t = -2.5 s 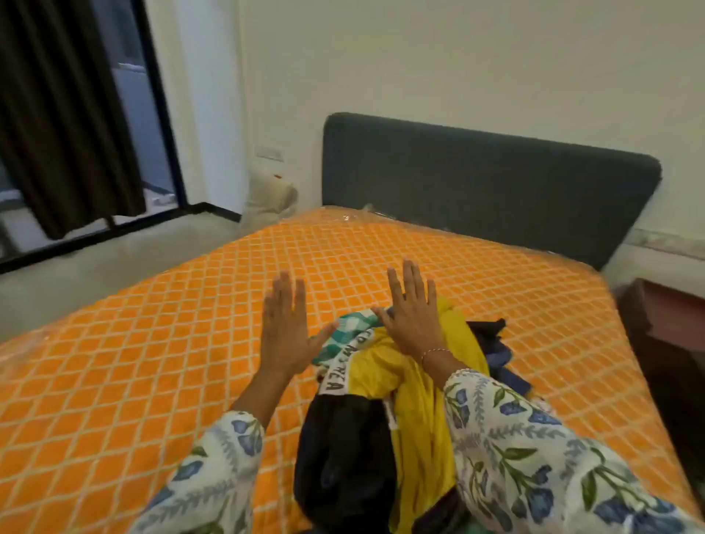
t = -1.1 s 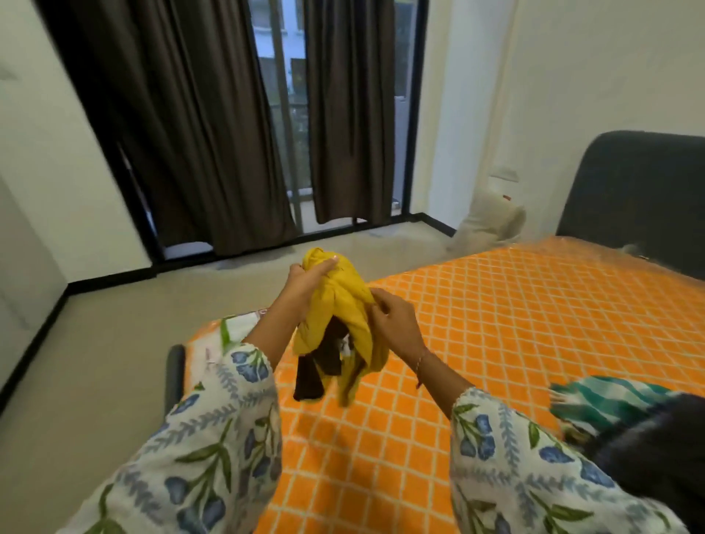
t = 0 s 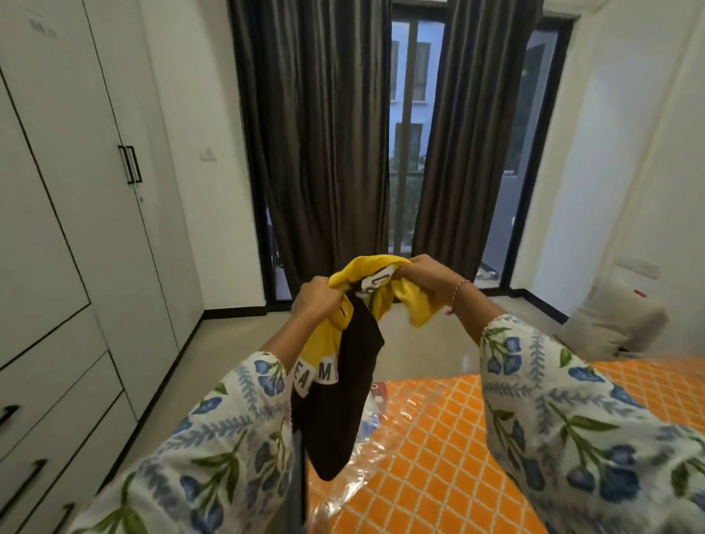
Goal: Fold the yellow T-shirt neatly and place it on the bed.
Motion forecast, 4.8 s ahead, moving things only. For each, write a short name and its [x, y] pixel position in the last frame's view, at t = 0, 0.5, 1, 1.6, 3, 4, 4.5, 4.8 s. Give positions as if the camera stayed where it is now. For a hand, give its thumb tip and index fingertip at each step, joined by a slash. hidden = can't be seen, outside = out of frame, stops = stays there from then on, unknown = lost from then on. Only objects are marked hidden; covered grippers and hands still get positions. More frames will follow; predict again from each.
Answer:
yellow and black T-shirt: [347, 341] [363, 350] [382, 386] [419, 443] [434, 412] [420, 379] [406, 344] [415, 420]
left hand: [340, 291]/[337, 296] [379, 281]/[369, 271] [385, 324]/[387, 332] [384, 362]/[387, 374] [380, 329]/[358, 341] [371, 315]/[377, 318] [346, 319]/[340, 303] [349, 444]/[347, 442]
right hand: [392, 272]/[392, 279] [387, 265]/[387, 255] [414, 326]/[412, 328] [476, 359]/[475, 358] [532, 334]/[528, 338] [468, 318]/[460, 315] [472, 303]/[476, 285] [495, 426]/[497, 408]

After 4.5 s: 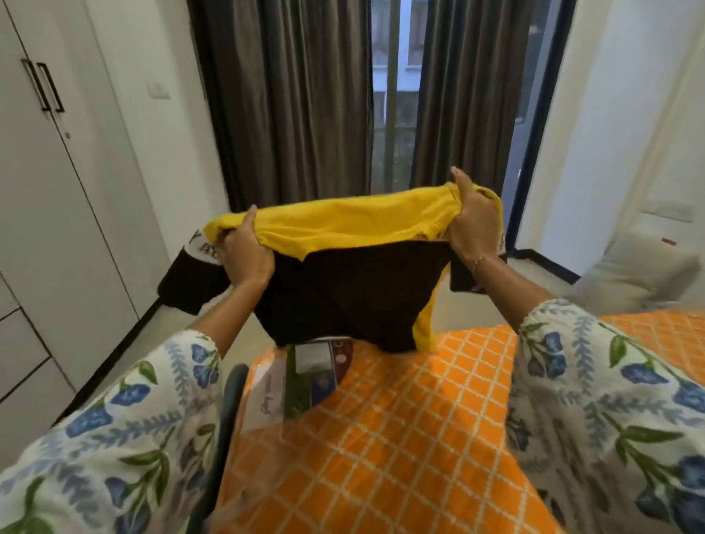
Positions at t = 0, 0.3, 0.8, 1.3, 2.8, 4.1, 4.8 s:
yellow and black T-shirt: [350, 264] [365, 375] [372, 456] [369, 452] [369, 452] outside outside
left hand: [252, 224]/[247, 203] [264, 411]/[264, 409] outside [356, 533]/[323, 494] outside outside outside
right hand: [449, 192]/[456, 166] [485, 382]/[488, 357] [515, 533]/[502, 516] [402, 528]/[423, 485] outside outside outside

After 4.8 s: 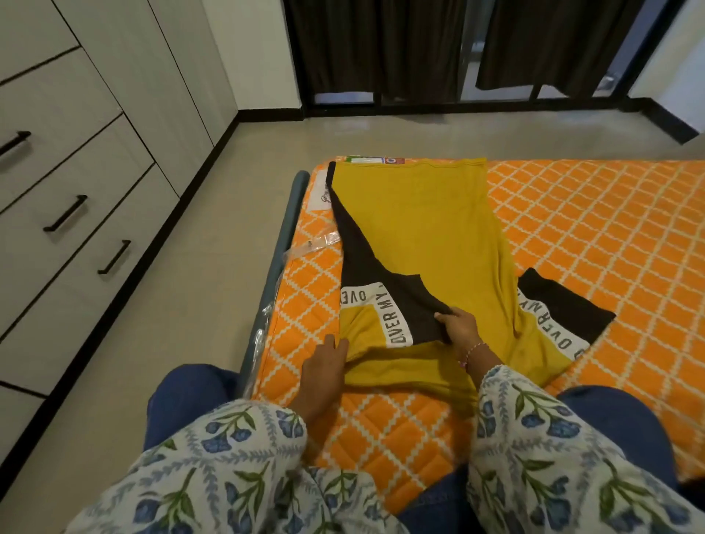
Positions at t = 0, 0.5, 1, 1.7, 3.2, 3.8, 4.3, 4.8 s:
yellow and black T-shirt: [424, 281] [425, 278] [424, 280] [424, 290] [425, 243] [423, 228] [429, 241] [420, 245]
left hand: [341, 352]/[344, 334] [376, 408]/[378, 376] [350, 415]/[358, 396] [346, 425]/[353, 380] [330, 194]/[341, 201] [336, 171]/[336, 169] [388, 173]/[379, 175] [370, 174]/[364, 167]
right hand: [436, 318]/[433, 313] [426, 353]/[439, 347] [466, 399]/[460, 387] [452, 315]/[456, 317] [349, 203]/[355, 193] [374, 167]/[369, 166] [414, 177]/[412, 175] [415, 174]/[424, 166]

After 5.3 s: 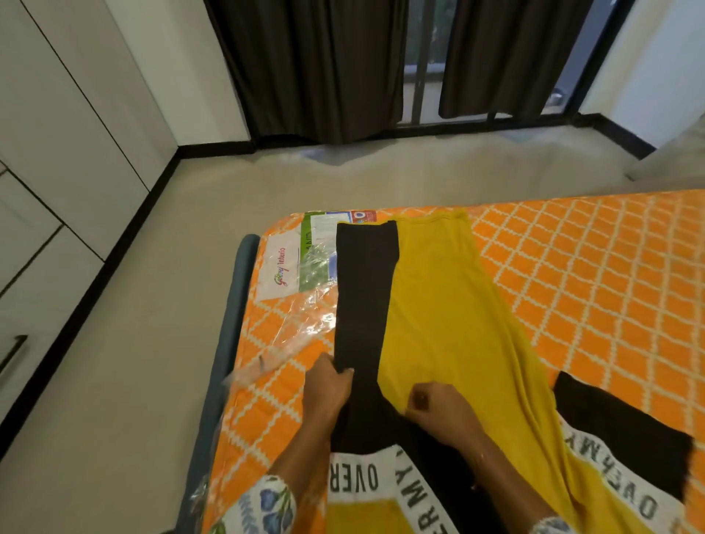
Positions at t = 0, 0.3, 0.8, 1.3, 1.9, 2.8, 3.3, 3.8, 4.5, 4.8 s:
yellow and black T-shirt: [435, 369] [445, 388] [450, 441] [462, 452] [452, 433] [416, 357] [409, 343] [413, 379] stops
left hand: [349, 366]/[340, 365] [339, 405]/[338, 412] [366, 471]/[345, 476] outside [400, 459]/[378, 426] [369, 296]/[357, 275] [343, 238]/[325, 232] [368, 252]/[364, 232] [432, 356]/[413, 323] [590, 467]/[570, 414]
right hand: [403, 408]/[417, 418] [412, 432]/[421, 436] [457, 507]/[477, 514] [485, 498]/[483, 475] [441, 432]/[442, 406] [388, 279]/[388, 279] [385, 236]/[393, 244] [375, 251]/[381, 233] [482, 362]/[496, 333] [625, 441]/[653, 421]

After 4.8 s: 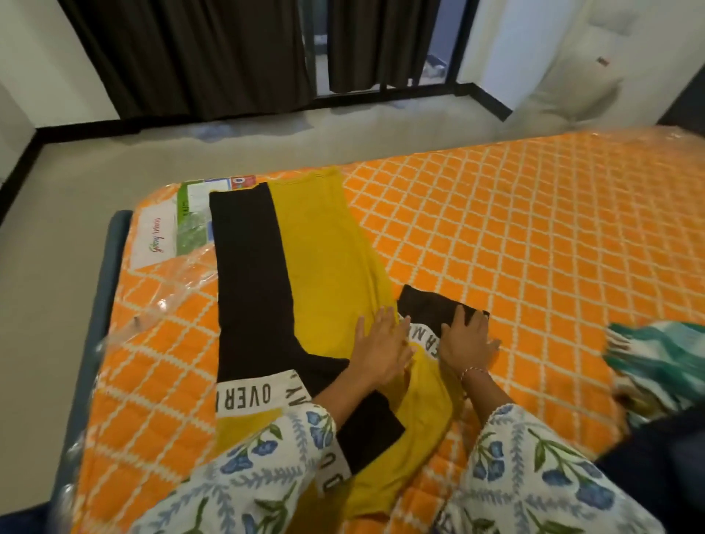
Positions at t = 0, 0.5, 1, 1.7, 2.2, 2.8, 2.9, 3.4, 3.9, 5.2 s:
yellow and black T-shirt: [314, 341] [303, 337] [306, 327] [301, 331] [299, 336] [301, 328] [298, 328] [299, 304] [290, 303] [289, 337]
left hand: [413, 344]/[404, 312] [368, 276]/[400, 308] [234, 400]/[244, 389] [192, 404]/[201, 394] [288, 422]/[280, 384] [304, 263]/[297, 246] [311, 240]/[300, 226] [294, 171]/[297, 179] [254, 185]/[252, 184] [244, 308]/[241, 304]
right hand: [444, 323]/[464, 306] [397, 321]/[388, 311] [287, 454]/[287, 447] [260, 464]/[276, 397] [296, 356]/[309, 328] [306, 251]/[317, 241] [312, 232]/[323, 223] [317, 183]/[321, 180] [271, 197]/[281, 185] [257, 309]/[277, 285]

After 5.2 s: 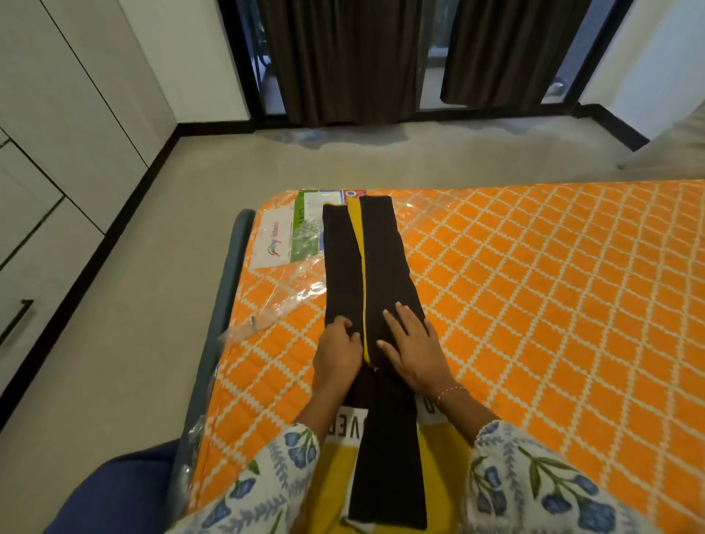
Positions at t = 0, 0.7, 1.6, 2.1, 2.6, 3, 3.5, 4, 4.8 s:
yellow and black T-shirt: [377, 358] [377, 358] [377, 358] [376, 312] [374, 303] [382, 352] [383, 383] [383, 377] [376, 379]
left hand: [354, 330]/[350, 324] [371, 449]/[352, 438] [360, 343]/[348, 312] [334, 214]/[318, 213] [330, 193]/[330, 190] [325, 285]/[333, 271] [334, 356]/[345, 342] [328, 250]/[325, 270] [324, 265]/[322, 271]
right hand: [374, 338]/[386, 311] [387, 483]/[388, 429] [371, 365]/[376, 323] [387, 210]/[393, 222] [390, 190]/[391, 188] [418, 277]/[409, 271] [433, 369]/[412, 346] [411, 250]/[424, 269] [388, 260]/[389, 265]

